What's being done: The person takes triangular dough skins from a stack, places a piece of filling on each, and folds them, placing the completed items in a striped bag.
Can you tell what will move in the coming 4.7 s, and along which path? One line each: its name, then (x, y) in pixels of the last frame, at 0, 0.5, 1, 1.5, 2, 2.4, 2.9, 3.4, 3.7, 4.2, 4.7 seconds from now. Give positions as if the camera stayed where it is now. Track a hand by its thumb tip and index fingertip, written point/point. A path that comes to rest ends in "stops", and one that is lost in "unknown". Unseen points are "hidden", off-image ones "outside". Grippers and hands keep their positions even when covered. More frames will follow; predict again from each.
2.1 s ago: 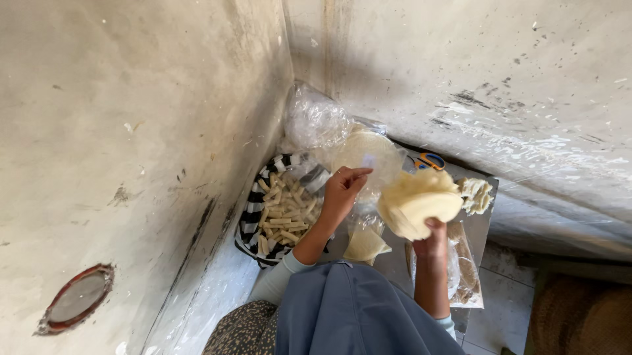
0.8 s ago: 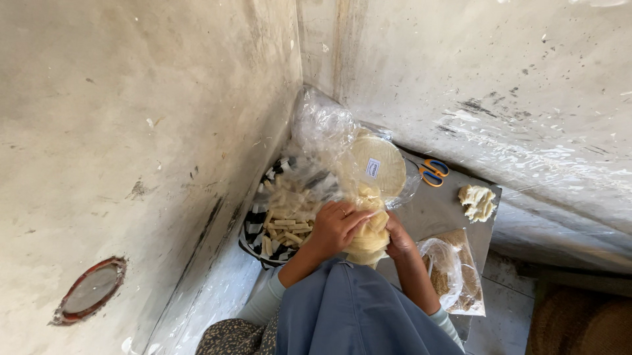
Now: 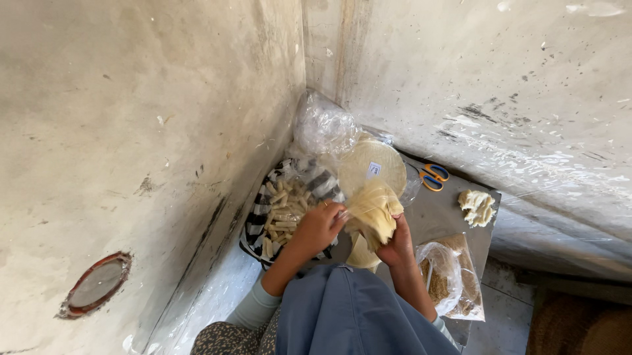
large bunch of cut dough skins: (375, 209) (370, 205) (357, 202) (365, 202) (378, 203) (369, 201) (362, 245) (360, 219) (349, 237) (323, 239) (316, 220)
clear plastic bag: (341, 192) (341, 191) (363, 192) (375, 208) (382, 208) (379, 208) (372, 245) (371, 226) (367, 241) (345, 237) (336, 215)
left hand: (346, 218)/(342, 209) (346, 209)/(344, 203) (391, 246)/(388, 242) (394, 290)/(403, 280) (330, 197)/(345, 189) (314, 202)/(347, 193) (324, 213)/(361, 220) (318, 190)/(359, 195) (316, 199)/(356, 202) (322, 196)/(360, 196) (315, 193)/(349, 189)
right hand: (393, 211)/(375, 203) (371, 213)/(368, 204) (381, 222)/(368, 200) (382, 203)/(368, 202) (404, 207)/(379, 200) (377, 210)/(379, 195) (391, 259)/(382, 233) (376, 228)/(376, 201) (362, 249)/(355, 202) (332, 242)/(332, 206) (405, 245)/(402, 228)

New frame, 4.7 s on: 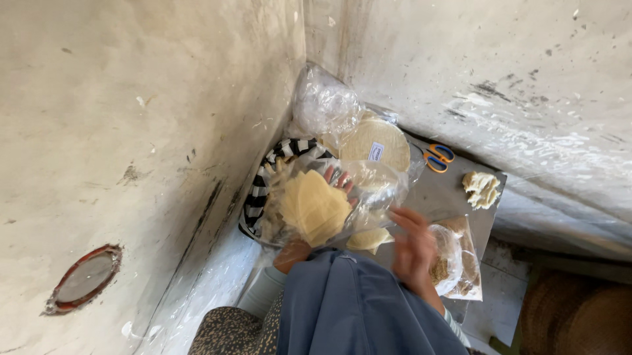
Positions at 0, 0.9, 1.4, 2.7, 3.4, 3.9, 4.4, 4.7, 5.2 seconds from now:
large bunch of cut dough skins: (314, 207) (344, 226) (316, 218) (259, 257) (261, 254) (262, 253) (273, 240) (273, 237) (276, 241)
clear plastic bag: (334, 202) (343, 217) (316, 216) (264, 251) (264, 250) (263, 249) (272, 236) (273, 232) (277, 237)
pack of round dough sheets: (376, 151) (376, 151) (376, 151) (350, 117) (354, 136) (339, 93) (332, 89) (343, 91) (343, 100)
left hand: (312, 180)/(348, 175) (314, 193)/(334, 183) (292, 221)/(312, 221) (245, 250)/(265, 241) (249, 246)/(267, 237) (250, 246)/(267, 237) (261, 233)/(277, 225) stops
right hand: (405, 234)/(402, 217) (369, 226)/(354, 213) (372, 187)/(366, 186) (377, 131)/(386, 127) (370, 148)/(383, 144) (363, 120)/(371, 112) (354, 107)/(354, 104) (357, 115)/(356, 113) (352, 125)/(356, 126)

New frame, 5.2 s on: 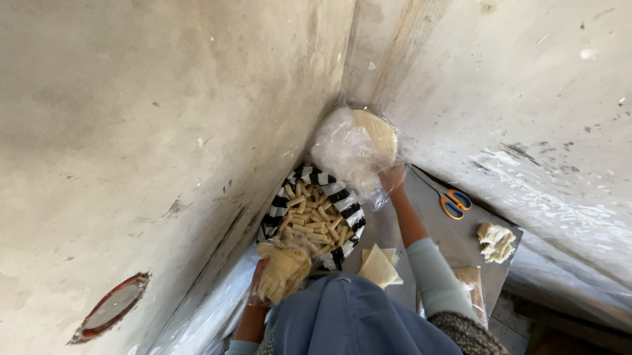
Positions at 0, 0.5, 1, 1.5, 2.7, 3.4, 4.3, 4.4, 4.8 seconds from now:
large bunch of cut dough skins: (282, 270) (298, 244) (280, 283) (266, 286) (351, 142) (340, 149) stops
clear plastic bag: (284, 266) (298, 242) (284, 276) (272, 277) (350, 136) (340, 143) stops
pack of round dough sheets: (373, 141) (375, 144) (369, 163) stops
striped bag of rolled snacks: (314, 216) (314, 216) (319, 220) (310, 223) (316, 229) (316, 229) (301, 233) (300, 235) (300, 228)
left hand: (271, 258)/(287, 252) (282, 228)/(296, 221) (264, 266)/(279, 260) (247, 273)/(263, 264) (351, 132)/(328, 110) (319, 229)/(317, 219) (265, 243)/(267, 240) (265, 234)/(269, 231) (269, 244)/(252, 243)
right hand: (374, 162)/(377, 162) (378, 176)/(388, 162) (357, 227)/(369, 216) (352, 228)/(361, 220) (357, 169)/(357, 164) (350, 241)/(347, 232) (345, 236)/(350, 236) (344, 235)/(347, 237) (343, 237)/(352, 234)

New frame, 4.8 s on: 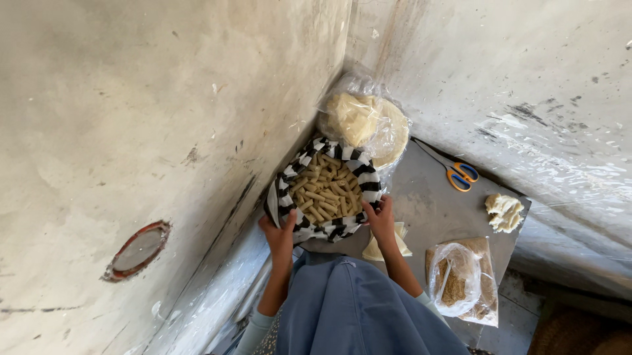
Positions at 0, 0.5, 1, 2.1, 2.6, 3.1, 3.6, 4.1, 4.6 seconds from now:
small stack of triangular dough skins: (380, 246) (380, 246) (380, 246) (380, 246) (380, 246) (386, 240) (386, 240) (387, 240) (414, 243)
left hand: (294, 208)/(277, 210) (281, 194)/(285, 185) (276, 212)/(275, 198) (324, 215)/(321, 198) (341, 242)/(341, 237) (384, 277)/(387, 263) (381, 259)/(370, 227) (384, 254)/(375, 238) (377, 217)/(416, 227)
right hand: (365, 201)/(373, 198) (375, 166)/(370, 163) (367, 171)/(359, 168) (322, 152)/(313, 134) (350, 191)/(346, 185) (403, 235)/(411, 225) (392, 247)/(413, 240) (393, 248)/(405, 251) (432, 253)/(447, 244)

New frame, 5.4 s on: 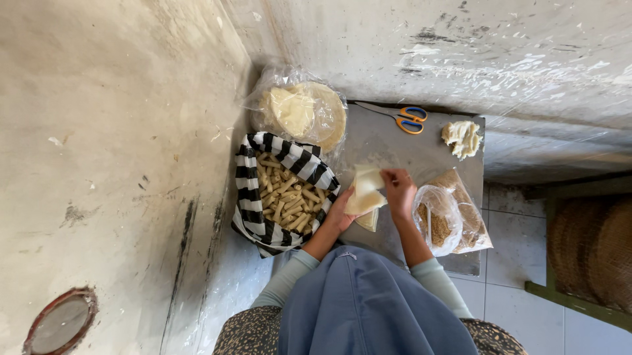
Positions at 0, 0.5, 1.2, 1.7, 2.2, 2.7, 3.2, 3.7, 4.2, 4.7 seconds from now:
small stack of triangular dough skins: (364, 201) (366, 198) (369, 203) (365, 218) (363, 219) (361, 215) (364, 215) (363, 212) (364, 210) (369, 214)
triangular dough skin: (368, 178) (375, 161) (379, 157) (379, 157) (371, 164) (365, 172) (365, 172) (367, 166) (372, 160) (372, 162)
left hand: (351, 188)/(360, 184) (357, 182)/(361, 182) (364, 172)/(362, 178) (367, 203)/(365, 209) (368, 205)/(365, 211) (370, 209)/(368, 200) (364, 196)/(363, 208) (362, 195)/(365, 202) (364, 200)/(363, 206) (373, 196)/(376, 197)
right hand: (382, 173)/(384, 171) (390, 156)/(394, 154) (393, 155)/(397, 154) (360, 183)/(366, 179) (358, 184)/(360, 182) (372, 171)/(383, 166) (377, 163)/(386, 161) (380, 153)/(386, 153) (386, 149)/(391, 148) (371, 174)/(362, 180)

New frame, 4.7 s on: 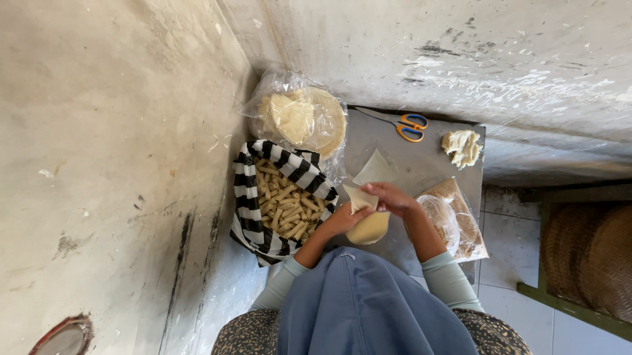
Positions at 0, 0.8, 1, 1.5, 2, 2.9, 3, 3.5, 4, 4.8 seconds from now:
small stack of triangular dough skins: (367, 226) (361, 219) (362, 219) (359, 225) (330, 219) (323, 230) (328, 233) (333, 231) (331, 226) (338, 240)
second small stack of triangular dough skins: (366, 226) (366, 226) (366, 226) (366, 226) (368, 220) (339, 261) (320, 284) (288, 266) (287, 250) (305, 284)
triangular dough skin: (361, 198) (373, 174) (373, 173) (374, 171) (374, 186) stops
triangular dough skin: hidden hidden hidden hidden hidden hidden hidden hidden (332, 225) (350, 218)
left hand: (371, 209)/(375, 208) (369, 221)/(368, 212) (369, 225)/(368, 215) (362, 229)/(361, 221) (325, 217)/(323, 214) (316, 224)/(320, 213) (322, 228)/(332, 216) (326, 219)/(339, 219) (324, 212)/(337, 211) (330, 224)/(341, 225)
right hand: (370, 185)/(361, 191) (381, 169)/(389, 162) (380, 169)/(390, 159) (381, 168)/(393, 158) (360, 217)/(373, 207) (373, 233)/(377, 206) (369, 244)/(371, 210) (337, 239)/(344, 213) (337, 224)/(341, 216) (362, 218)/(366, 216)

